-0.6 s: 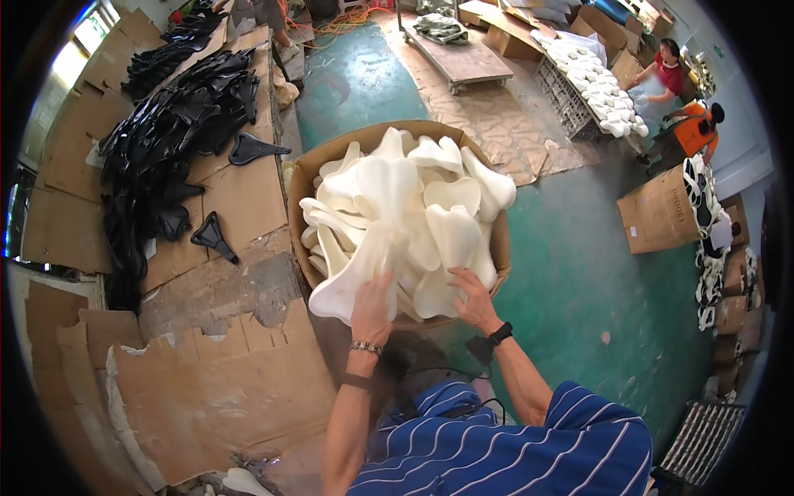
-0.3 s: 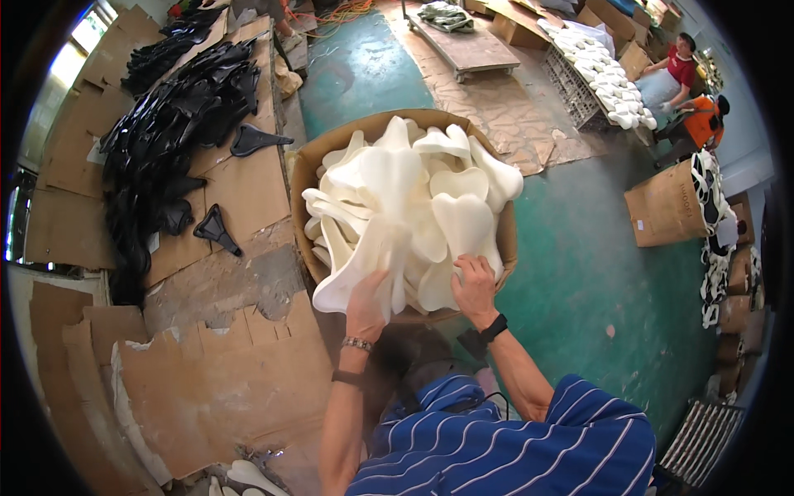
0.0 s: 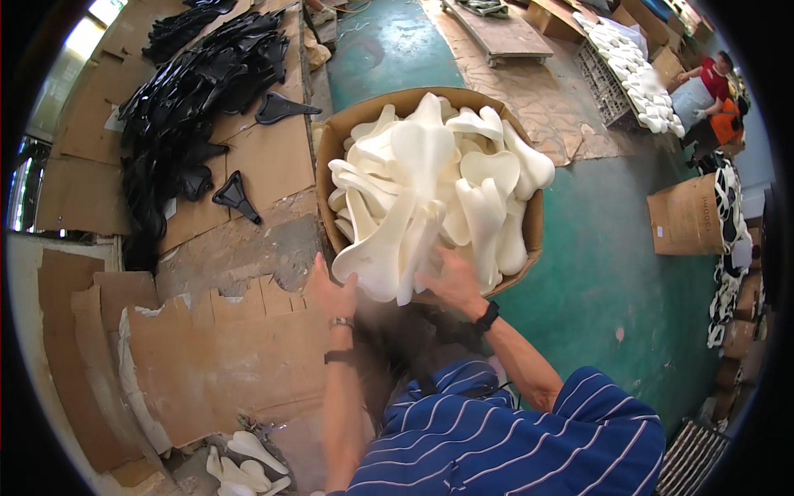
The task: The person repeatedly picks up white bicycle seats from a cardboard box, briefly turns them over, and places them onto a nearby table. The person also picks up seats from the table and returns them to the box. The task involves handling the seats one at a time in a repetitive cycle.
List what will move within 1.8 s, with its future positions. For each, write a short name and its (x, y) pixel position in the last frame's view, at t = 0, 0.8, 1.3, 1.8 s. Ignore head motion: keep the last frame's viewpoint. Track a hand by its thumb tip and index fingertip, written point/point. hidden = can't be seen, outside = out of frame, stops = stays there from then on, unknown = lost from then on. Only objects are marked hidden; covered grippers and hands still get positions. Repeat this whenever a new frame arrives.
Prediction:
white foam bicycle seat: (375, 253) (378, 215) (380, 207) (380, 207)
white foam bicycle seat: (417, 250) (442, 260) (427, 252) (390, 273)
white foam bicycle seat: (429, 246) (463, 250) (446, 249) (528, 231)
left hand: (350, 276)/(327, 258) (396, 272)/(379, 247) (442, 316)/(419, 269) (381, 312)/(375, 277)
right hand: (420, 275)/(435, 250) (471, 267)/(474, 255) (450, 282)/(457, 259) (552, 239)/(550, 225)

